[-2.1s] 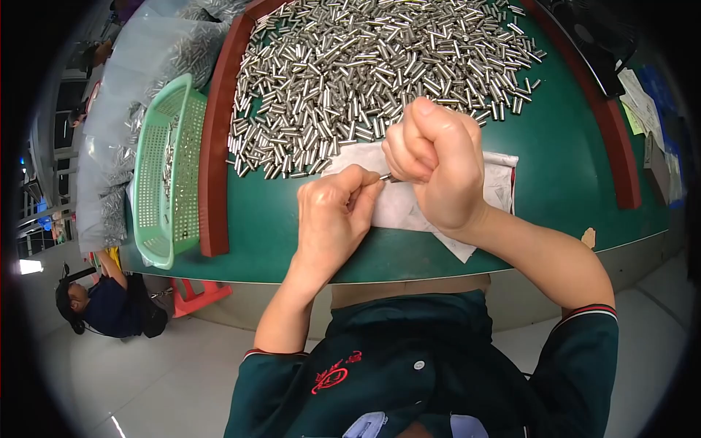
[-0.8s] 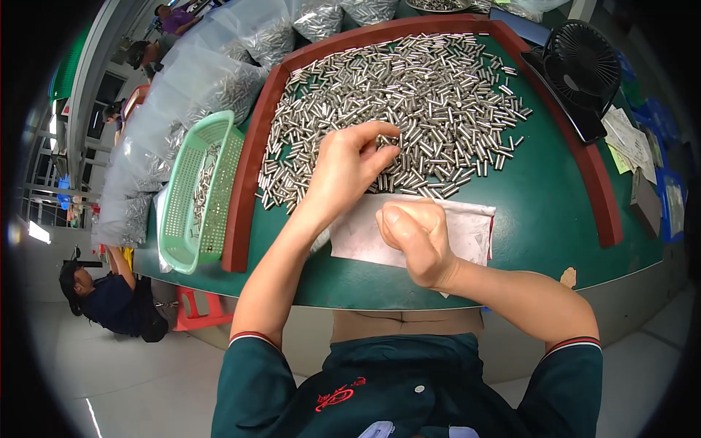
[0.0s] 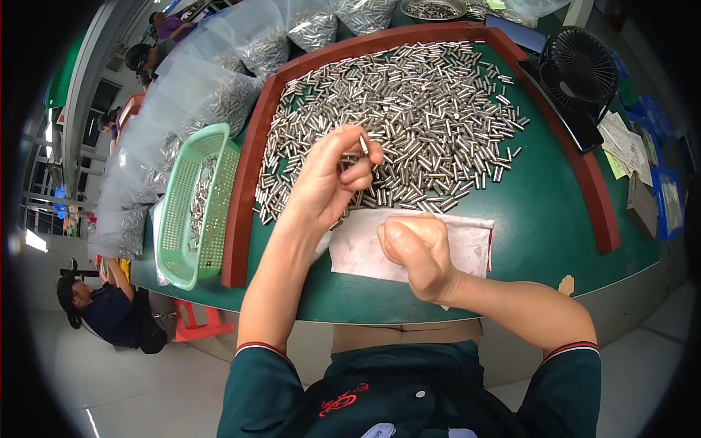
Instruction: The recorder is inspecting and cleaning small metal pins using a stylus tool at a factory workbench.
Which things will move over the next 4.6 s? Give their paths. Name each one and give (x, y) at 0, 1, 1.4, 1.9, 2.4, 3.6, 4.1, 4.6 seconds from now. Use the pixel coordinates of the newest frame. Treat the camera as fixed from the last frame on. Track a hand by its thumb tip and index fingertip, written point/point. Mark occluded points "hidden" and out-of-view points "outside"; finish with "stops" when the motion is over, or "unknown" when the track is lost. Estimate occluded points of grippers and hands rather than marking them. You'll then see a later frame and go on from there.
small metal pin: (364, 145) (340, 159) (339, 159) hidden hidden hidden hidden hidden
small metal pin: hidden hidden hidden hidden hidden (351, 163) (357, 171) (365, 176)
left hand: (362, 136)/(366, 141) (329, 153)/(346, 156) (329, 155)/(349, 152) (378, 160)/(377, 158) (391, 161)/(377, 156) (342, 159)/(355, 146) (352, 160)/(362, 161) (359, 162)/(370, 165)

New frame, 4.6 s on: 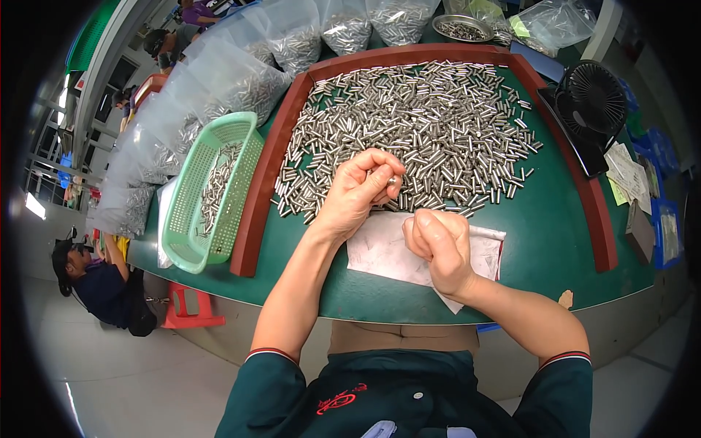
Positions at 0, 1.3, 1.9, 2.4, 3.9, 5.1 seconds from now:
metal stylus tool: hidden (415, 241) (408, 245) (401, 247) (404, 250) hidden
small metal pin: (392, 181) (386, 251) (391, 250) (392, 249) hidden hidden
left hand: (388, 167)/(397, 171) (376, 253)/(373, 250) (384, 252)/(375, 251) (386, 252)/(378, 254) (321, 125)/(334, 134) (409, 168)/(424, 154)
right hand: (417, 215)/(429, 252) (443, 191)/(448, 234) (436, 193)/(442, 233) (427, 199)/(434, 241) (417, 219)/(428, 256) (413, 218)/(426, 257)

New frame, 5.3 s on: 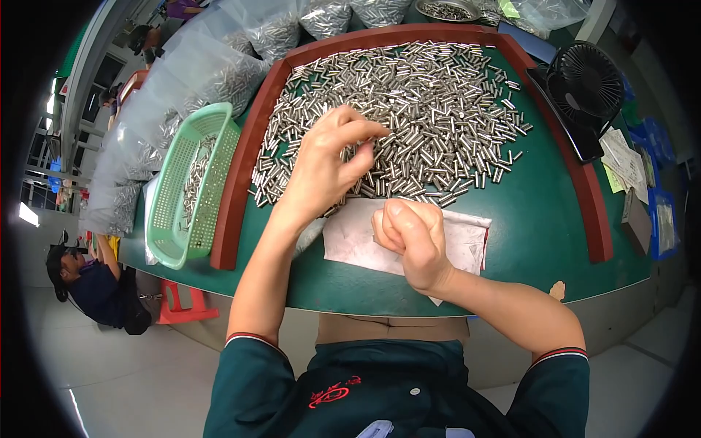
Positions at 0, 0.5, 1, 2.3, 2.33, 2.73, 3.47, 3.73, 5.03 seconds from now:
small metal pin: hidden hidden hidden hidden hidden (355, 159) (340, 162) (360, 228) (345, 240)
left hand: (366, 150)/(378, 132) (344, 159)/(351, 147) (342, 153)/(355, 146) (406, 147)/(397, 139) (404, 144)/(395, 138) (346, 160)/(354, 149) (339, 168)/(348, 163) (353, 230)/(348, 227) (338, 244)/(335, 244)

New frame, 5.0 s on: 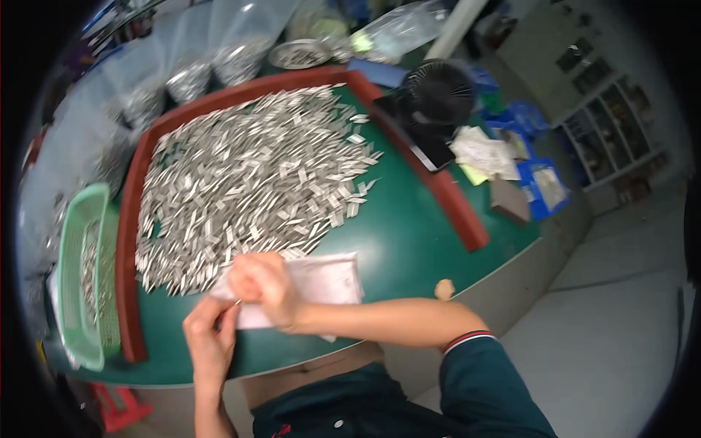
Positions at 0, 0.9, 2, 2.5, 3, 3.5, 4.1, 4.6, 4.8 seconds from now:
metal stylus tool: hidden hidden hidden hidden hidden hidden (245, 300) (248, 304) (260, 272)
small metal pin: hidden hidden hidden hidden (240, 185) (222, 222) (225, 217) (229, 222) (236, 239)
left hand: (232, 308)/(228, 308) (231, 303)/(226, 306) (255, 141)/(249, 148) (267, 147)/(270, 144) (232, 190)/(241, 173) (216, 225)/(216, 217) (221, 224)/(222, 213) (224, 233)/(227, 221) (228, 260)/(224, 250)
right hand: (240, 255)/(258, 288) (247, 267)/(266, 298) (244, 290)/(267, 314) (246, 291)/(269, 312) (251, 288)/(275, 314) (253, 283)/(277, 309) (255, 269)/(277, 301) (259, 268)/(281, 299) (292, 220)/(301, 264)

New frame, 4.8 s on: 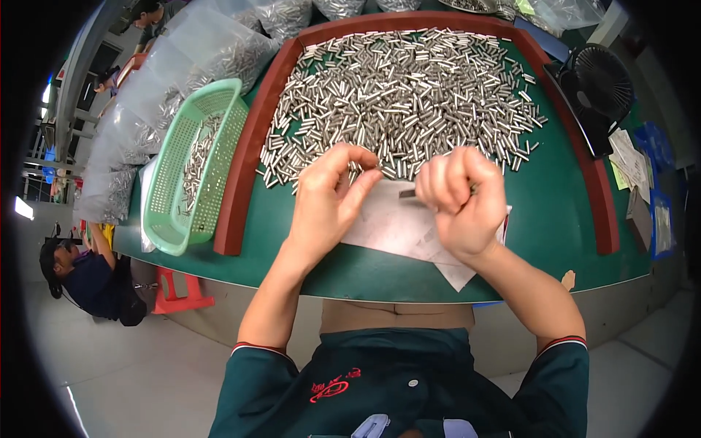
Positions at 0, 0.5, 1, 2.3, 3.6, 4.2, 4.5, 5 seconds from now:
metal stylus tool: (414, 194) (414, 206) (409, 205) hidden hidden (403, 210) stops
small metal pin: (385, 157) (392, 210) hidden (357, 168) hidden hidden hidden hidden
left hand: (371, 176)/(370, 164) (382, 214)/(378, 209) unknown
right hand: (465, 149)/(460, 198) (449, 147)/(453, 191) (446, 144)/(450, 191) (418, 202)/(425, 233) (427, 188)/(433, 222) (434, 185)/(435, 218) unknown

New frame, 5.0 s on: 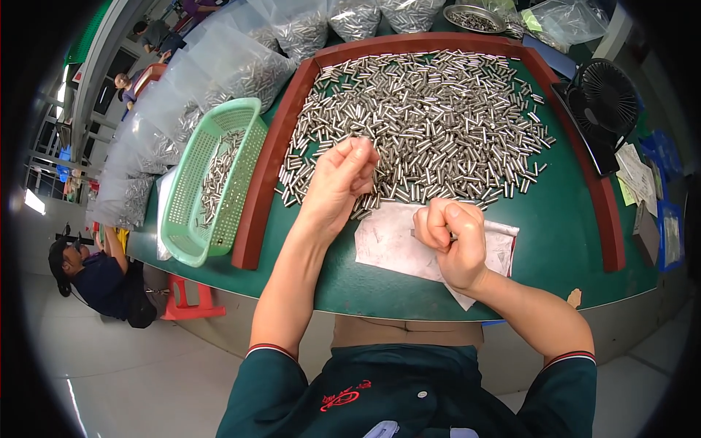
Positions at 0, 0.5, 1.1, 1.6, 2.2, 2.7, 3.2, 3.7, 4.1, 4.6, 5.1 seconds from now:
small metal pin: hidden hidden (377, 137) (367, 140) (384, 146) (383, 146) (386, 163) (397, 232) stops
left hand: (364, 142)/(375, 157) (395, 149)/(387, 145) (361, 134)/(362, 141) (354, 133)/(368, 144) (376, 146)/(390, 145) (376, 145)/(391, 145) (386, 173)/(391, 172) (393, 237)/(384, 231) (391, 237)/(383, 237) stops
right hand: (445, 209)/(447, 242) (442, 209)/(445, 242) (445, 209)/(447, 242) (446, 207)/(448, 243) (439, 212)/(445, 240) (440, 208)/(446, 239) (453, 194)/(454, 227) unknown

